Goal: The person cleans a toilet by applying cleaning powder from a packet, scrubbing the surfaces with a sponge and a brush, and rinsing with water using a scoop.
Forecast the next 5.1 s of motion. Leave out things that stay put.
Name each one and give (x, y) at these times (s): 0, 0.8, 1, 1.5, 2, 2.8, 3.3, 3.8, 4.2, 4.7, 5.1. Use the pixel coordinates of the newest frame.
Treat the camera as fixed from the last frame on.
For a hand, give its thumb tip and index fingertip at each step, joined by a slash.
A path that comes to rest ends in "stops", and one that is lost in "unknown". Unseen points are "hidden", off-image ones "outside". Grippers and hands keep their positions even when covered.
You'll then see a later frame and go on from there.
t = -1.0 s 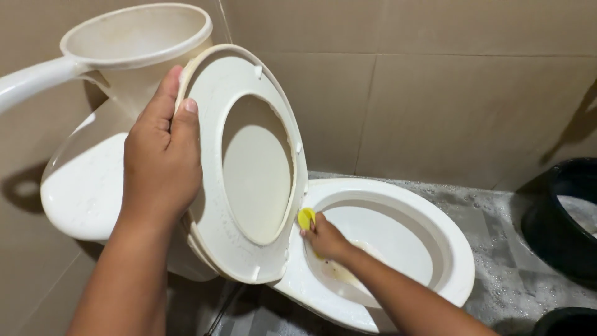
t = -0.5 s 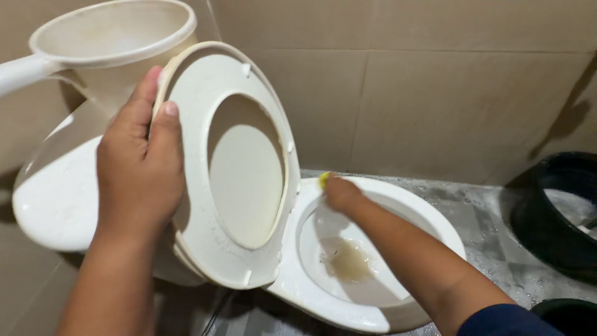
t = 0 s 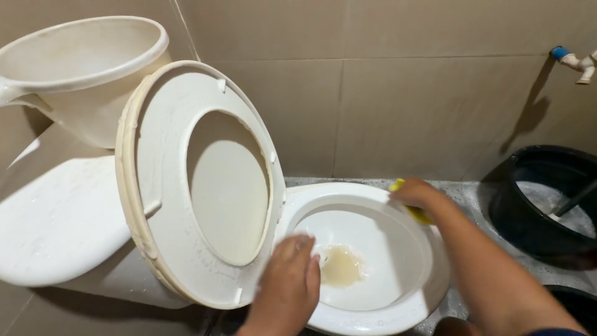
yellow scrub brush: (409, 200) (449, 269) (355, 306) (322, 313) (289, 299) (437, 247) (409, 297) (392, 303) (498, 247) (369, 180) (319, 173)
white toilet seat: (215, 187) (215, 187) (215, 187) (215, 187) (215, 187) (226, 179) (272, 186) (371, 213) (368, 249) (358, 254) (358, 254)
left hand: (316, 260)/(311, 238) (314, 259)/(302, 243) (323, 248)/(312, 229) (282, 202)/(270, 174) (263, 204)/(259, 177) (156, 181)/(133, 144) (216, 170)/(204, 141) (423, 246)/(398, 199) (457, 303)/(427, 256) (300, 257)/(290, 243) (301, 260)/(283, 237)
right hand: (391, 198)/(401, 197) (437, 278)/(450, 274) (355, 327)/(366, 319) (323, 332)/(325, 314) (289, 322)/(285, 313) (430, 259)/(442, 261) (404, 309)/(413, 305) (387, 321)/(401, 315) (486, 230)/(493, 238) (362, 190)/(375, 183) (308, 189)/(317, 183)

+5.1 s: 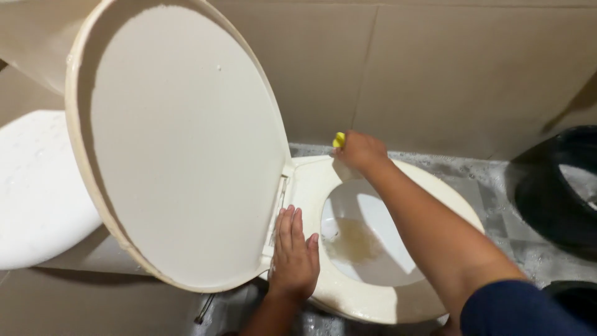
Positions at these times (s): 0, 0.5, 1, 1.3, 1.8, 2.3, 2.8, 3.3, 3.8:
yellow scrub brush: (340, 142) (335, 155) (351, 168) (463, 210) (404, 255) (455, 243) outside (407, 219) (408, 195)
white plastic water scoop: (35, 37) (35, 37) (46, 12) outside outside (297, 62) (452, 124) (445, 222) (450, 213)
left hand: (315, 238)/(296, 212) (312, 236)/(296, 210) (317, 237)/(297, 209) (319, 235)/(301, 206) (4, 18)/outside unknown
right hand: (327, 159)/(336, 152) (328, 165)/(338, 160) (347, 181)/(355, 179) (449, 216)/(469, 216) (385, 241)/(392, 242) (441, 222)/(442, 223) outside (415, 240)/(414, 224) (410, 222)/(419, 217)

